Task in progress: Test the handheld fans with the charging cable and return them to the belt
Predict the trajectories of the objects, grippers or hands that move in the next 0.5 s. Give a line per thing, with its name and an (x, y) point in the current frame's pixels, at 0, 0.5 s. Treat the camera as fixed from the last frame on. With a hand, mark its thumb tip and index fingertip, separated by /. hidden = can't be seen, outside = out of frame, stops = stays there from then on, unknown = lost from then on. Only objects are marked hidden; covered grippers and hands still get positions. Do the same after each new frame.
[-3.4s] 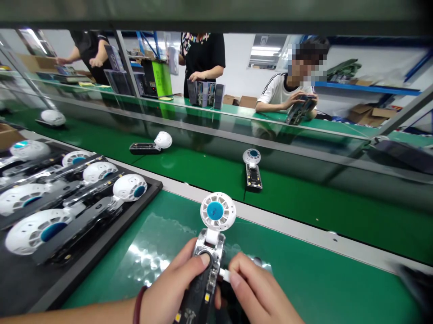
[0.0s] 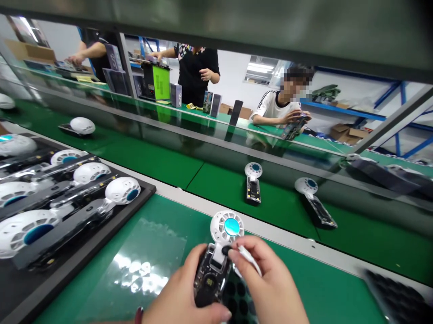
white charging cable: (246, 255) (237, 258)
left hand: (214, 308)/(210, 250) (207, 277)/(209, 244)
right hand: (231, 252)/(229, 250) (226, 260)/(224, 267)

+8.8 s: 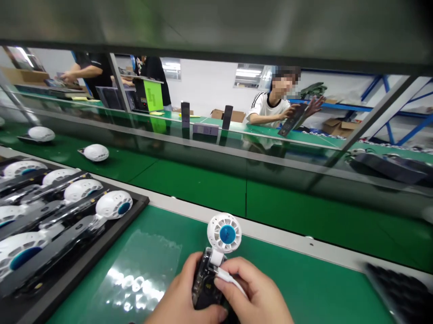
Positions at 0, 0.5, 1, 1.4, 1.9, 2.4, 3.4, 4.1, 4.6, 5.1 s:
white and black handheld fan: (216, 261) (215, 263) (215, 263) (215, 263) (215, 262) (214, 264) (212, 264) (203, 253) (205, 253) (207, 252)
white charging cable: (225, 276) (225, 276) (224, 276) (224, 276) (223, 277) (214, 290) (225, 312) (244, 266) hidden hidden
left hand: (213, 307)/(211, 259) (217, 301)/(211, 261) (219, 299)/(211, 259) (219, 302)/(213, 259) (217, 299)/(211, 257) (215, 303)/(211, 257) (212, 303)/(210, 257) (204, 259)/(208, 254) (201, 261)/(206, 243) (199, 246)/(204, 236)

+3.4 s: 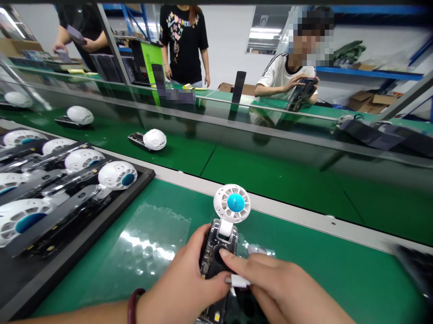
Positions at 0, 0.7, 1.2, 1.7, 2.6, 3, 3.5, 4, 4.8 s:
white and black handheld fan: (224, 237) (216, 225) (220, 225) (223, 225) (254, 140) (286, 144) stops
white and black handheld fan: (149, 140) (149, 140) (149, 140) (149, 140) (149, 140) (149, 140) (227, 136) (249, 237) (233, 231)
white charging cable: (238, 282) (261, 240) hidden hidden (241, 242) (243, 242) (262, 229) (266, 245) (252, 231)
left hand: (225, 273)/(220, 229) (216, 231)/(219, 227) (212, 233)/(216, 216) (210, 218)/(215, 209) (247, 144)/(247, 135) (208, 137)/(209, 136) (224, 154)/(217, 155) (240, 275)/(230, 245) (224, 248)/(222, 225)
right hand: (253, 286)/(215, 257) (269, 233)/(257, 258) unknown

